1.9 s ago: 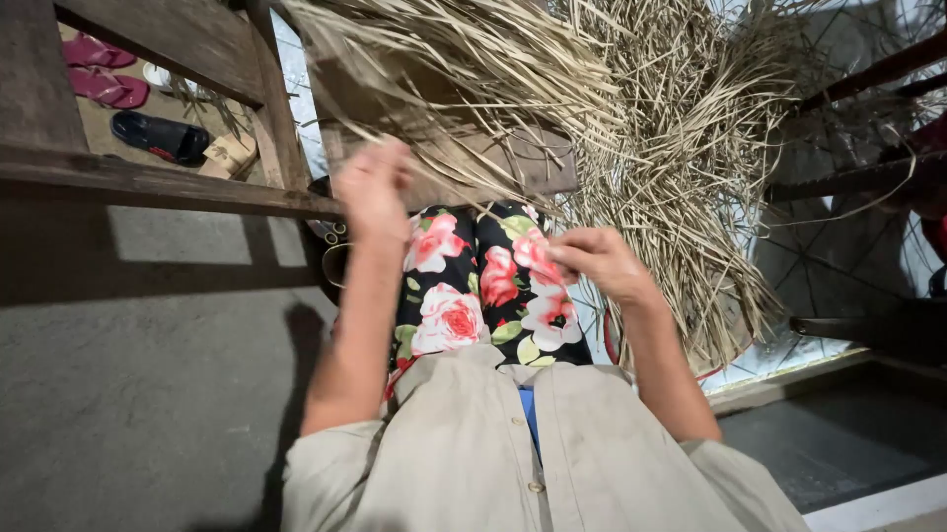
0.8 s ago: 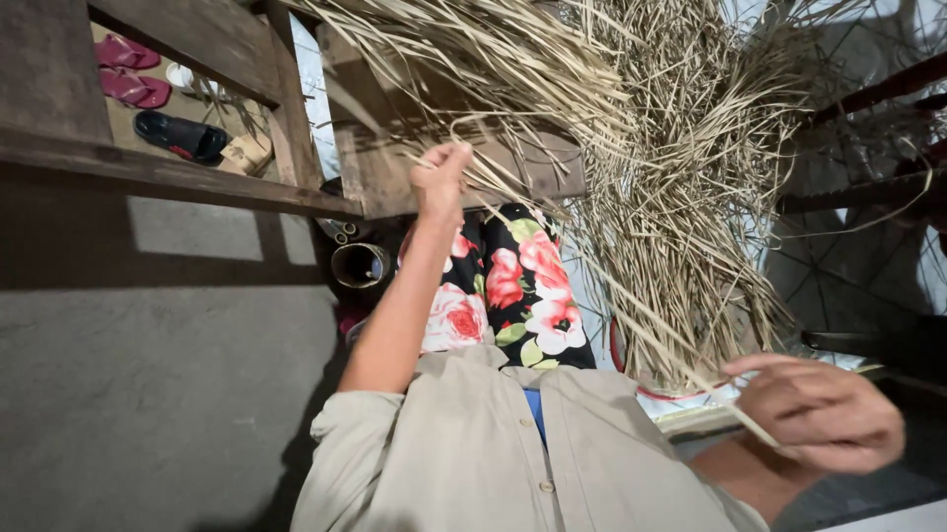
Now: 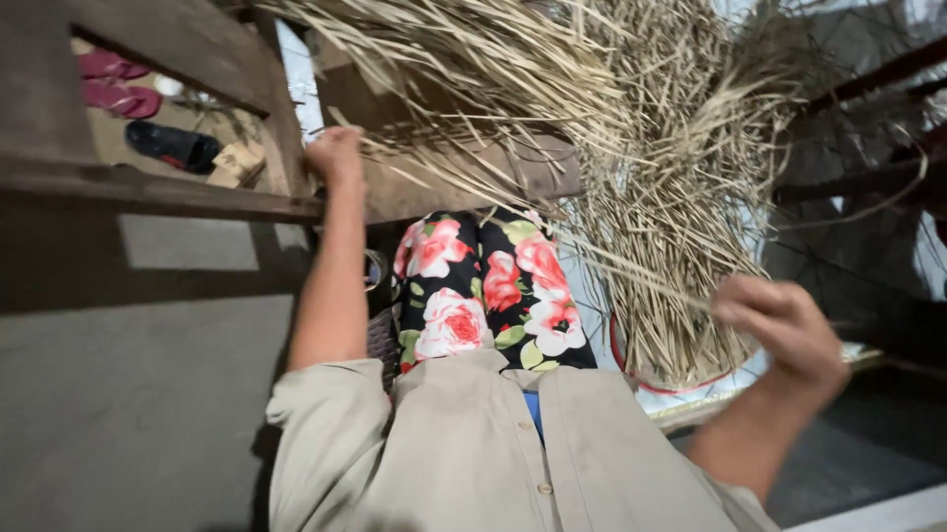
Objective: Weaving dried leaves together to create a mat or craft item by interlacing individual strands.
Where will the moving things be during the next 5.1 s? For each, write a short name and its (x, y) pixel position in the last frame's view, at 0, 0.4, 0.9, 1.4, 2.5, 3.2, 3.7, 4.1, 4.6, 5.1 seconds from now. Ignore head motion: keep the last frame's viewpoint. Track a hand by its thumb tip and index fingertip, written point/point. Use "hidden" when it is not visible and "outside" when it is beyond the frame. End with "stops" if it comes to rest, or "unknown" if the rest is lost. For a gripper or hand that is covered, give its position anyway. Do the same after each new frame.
thin dried leaf strands for weaving: (555, 236) (493, 205) (544, 203) (526, 197) (514, 224) (501, 156) (523, 224) (467, 226) (480, 254) (514, 271)
left hand: (358, 130)/(355, 128) (405, 128)/(374, 110) (497, 197)/(502, 186) (497, 204)/(501, 187) (518, 234)/(504, 238) (318, 133)/(333, 165) (521, 209)/(546, 199) (404, 141)/(416, 148) (386, 130)/(389, 139) (487, 246)/(488, 222)
right hand: (716, 312)/(725, 323) (572, 215)/(571, 209) (611, 189)/(610, 182) (641, 161)/(632, 162) (515, 229)/(510, 226) (652, 180)/(651, 172) (537, 231)/(520, 217) (553, 335)/(553, 342) (613, 362)/(604, 366) (515, 284)/(514, 280)

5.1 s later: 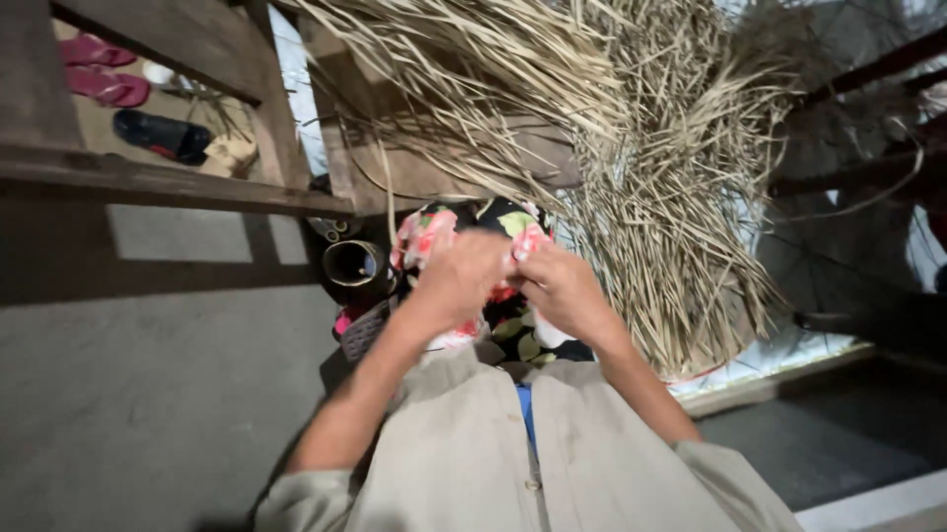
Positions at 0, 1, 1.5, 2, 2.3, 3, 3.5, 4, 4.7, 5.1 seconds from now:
thin dried leaf strands for weaving: (511, 266) (382, 245) (374, 242) (489, 205) (491, 230) (473, 241) (473, 228) (443, 213) (438, 215) (455, 216)
left hand: (483, 241)/(484, 217) (259, 334)/(316, 313) (305, 244)/(308, 235) (438, 226)/(436, 220) (492, 246)/(487, 240) (467, 253)/(467, 251) (467, 254)/(465, 254) (440, 242)/(440, 242) (439, 241)/(436, 241) (451, 243)/(448, 243)
right hand: (511, 280)/(510, 275) (447, 200)/(434, 207) (580, 203)/(577, 213) (551, 211)/(552, 206) (501, 232)/(501, 237) (482, 240)/(483, 235) (470, 239)/(471, 236) (577, 201)/(580, 211) (591, 195)/(592, 198) (601, 184)/(597, 192)

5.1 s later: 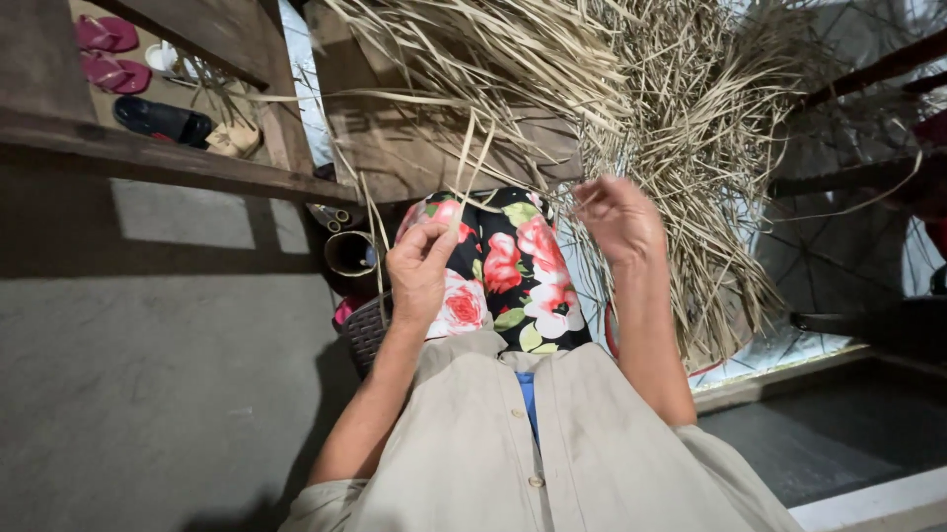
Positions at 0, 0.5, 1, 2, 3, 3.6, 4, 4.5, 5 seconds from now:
thin dried leaf strands for weaving: (459, 204) (488, 229) (488, 238) (467, 240) (458, 239) (457, 238) (463, 235) (500, 249) (501, 249)
left hand: (455, 231)/(451, 231) (486, 246)/(484, 248) (482, 243)/(482, 243) (464, 235)/(459, 234) (456, 240)/(452, 237) (456, 239)/(451, 236) (464, 238)/(461, 242) (499, 250)/(495, 252) (505, 247)/(500, 259)
right hand: (604, 175)/(600, 184) (521, 180)/(518, 180) (503, 230)/(501, 221) (519, 261)/(516, 259) (568, 190)/(572, 192) (570, 179)/(575, 177) (851, 136)/(860, 157) (534, 209)/(532, 213) (502, 262)/(498, 256)

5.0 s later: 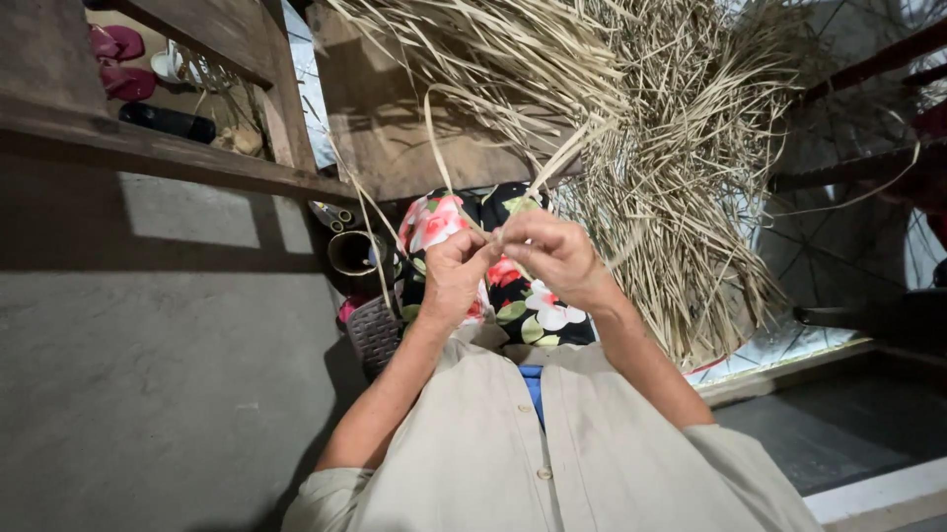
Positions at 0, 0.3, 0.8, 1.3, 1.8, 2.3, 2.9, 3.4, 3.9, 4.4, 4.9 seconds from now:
thin dried leaf strands for weaving: (496, 241) (497, 246) (500, 250) (495, 245) (498, 243) (497, 248) (499, 246) (495, 246) (481, 248) (476, 255) (477, 258)
left hand: (501, 239)/(495, 252) (498, 251)/(493, 256) (497, 251)/(494, 254) (491, 245)/(486, 248) (496, 243)/(491, 246) (498, 249)/(494, 249) (497, 242)/(495, 242) (501, 251)/(496, 246) (489, 237)/(490, 233) (494, 228)/(492, 226) (490, 234)/(490, 224)
right hand: (497, 253)/(493, 247) (513, 250)/(488, 234) (504, 256)/(478, 232) (536, 267)/(523, 213) (530, 251)/(517, 243) (513, 254)/(510, 247) (515, 240)/(517, 234) (473, 208)/(484, 216) (469, 269)/(473, 271) (470, 272)/(470, 265) (472, 245)/(470, 247)

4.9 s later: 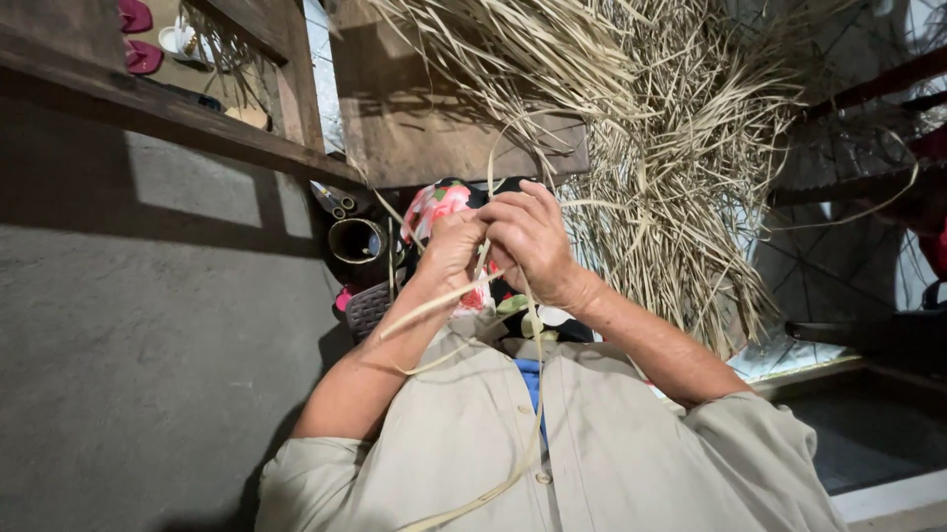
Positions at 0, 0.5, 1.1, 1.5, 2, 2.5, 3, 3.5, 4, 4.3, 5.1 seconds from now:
thin dried leaf strands for weaving: (487, 248) (529, 203) (563, 194) (548, 230) (501, 255) (468, 241) (495, 264) (490, 264) (506, 267) (504, 271) (515, 261)
left hand: (499, 227)/(499, 218) (511, 218)/(507, 220) (518, 265)/(525, 226) (468, 237)/(484, 243) (487, 245)/(486, 250) (413, 236)/(414, 236) (507, 277)/(496, 210) (504, 285)/(505, 215) (496, 261)/(490, 271) (492, 263)/(486, 273) (507, 273)/(510, 230)
right hand: (486, 232)/(483, 234) (572, 67)/(573, 136) (689, 31)/(683, 110) (658, 145)/(647, 170) (484, 291)/(468, 197) (535, 238)/(519, 248) (495, 264)/(495, 270) (505, 267)/(500, 269) (515, 265)/(514, 274) (524, 255)/(514, 255) (523, 249)/(525, 252)

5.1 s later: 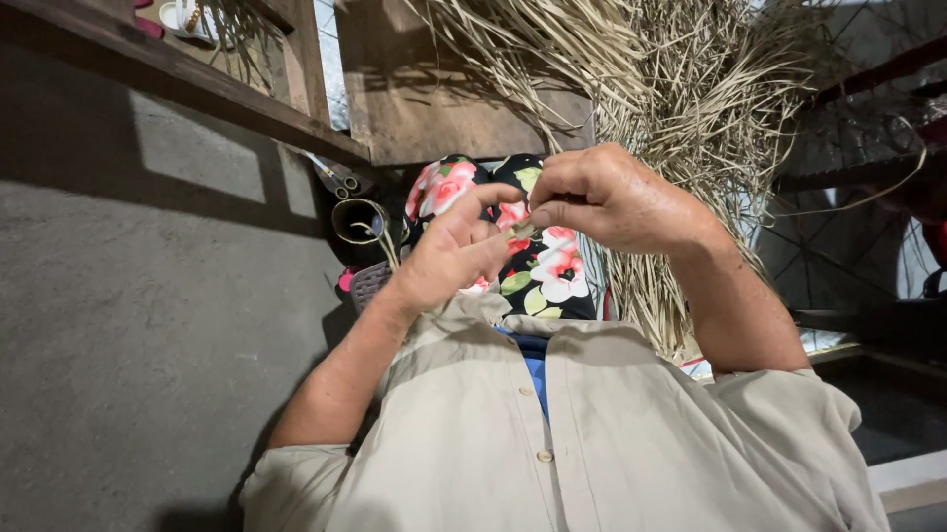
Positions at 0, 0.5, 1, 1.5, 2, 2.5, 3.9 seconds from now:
thin dried leaf strands for weaving: (521, 228) (511, 230) (516, 235) (527, 236) (531, 240) (533, 254) (523, 253)
left hand: (513, 240)/(517, 198) (507, 238)/(509, 263) (509, 241)/(513, 262) (510, 244)/(524, 237) (505, 250)/(535, 224) (511, 264)/(527, 234) (527, 268)/(502, 271)
right hand: (530, 214)/(532, 217) (531, 237)/(524, 234) (528, 247)/(526, 234) (542, 236)/(531, 235) (547, 245)/(530, 241) (550, 252)/(541, 254) (538, 244)/(521, 235)

